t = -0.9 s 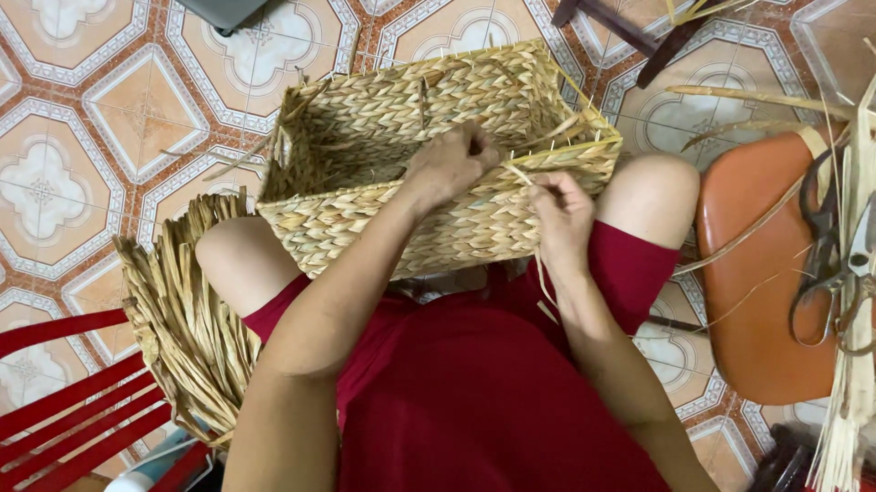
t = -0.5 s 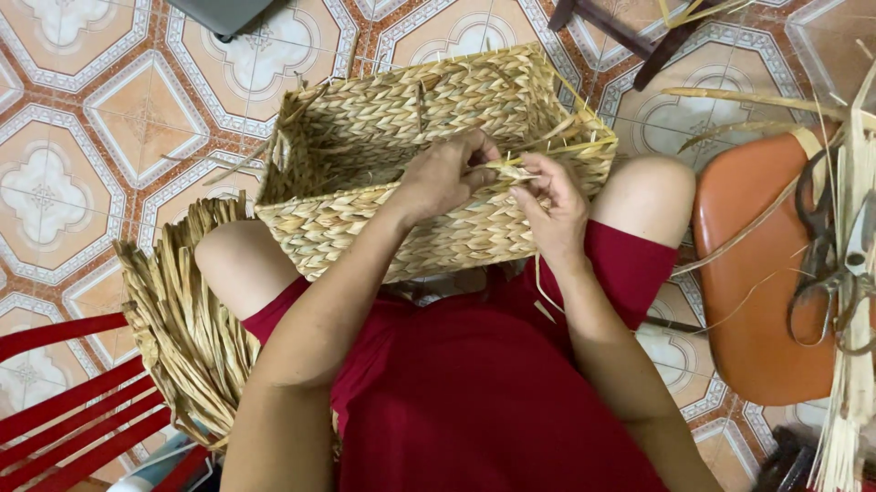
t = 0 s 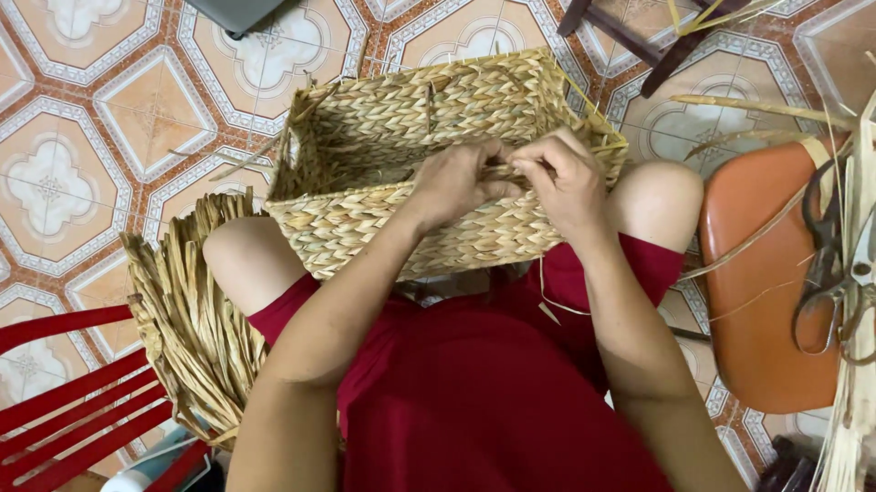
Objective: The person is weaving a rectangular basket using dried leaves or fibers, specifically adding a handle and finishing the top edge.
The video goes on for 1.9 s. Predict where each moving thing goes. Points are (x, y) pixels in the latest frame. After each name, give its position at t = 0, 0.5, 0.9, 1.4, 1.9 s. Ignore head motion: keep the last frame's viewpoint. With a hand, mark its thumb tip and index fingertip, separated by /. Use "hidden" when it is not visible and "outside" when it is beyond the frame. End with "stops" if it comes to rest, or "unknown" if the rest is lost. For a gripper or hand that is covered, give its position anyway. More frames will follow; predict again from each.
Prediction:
dried fiber strand: (502, 167) (512, 140) (516, 147) (518, 155) (531, 164)
left hand: (515, 180)/(512, 160) (513, 150)/(501, 147) (528, 175)/(507, 166) (522, 174)/(502, 151) (513, 156)/(511, 150)
right hand: (521, 155)/(527, 152) (518, 139)/(501, 126) (529, 143)/(519, 132) (527, 153)/(523, 145) (537, 172)/(535, 155)

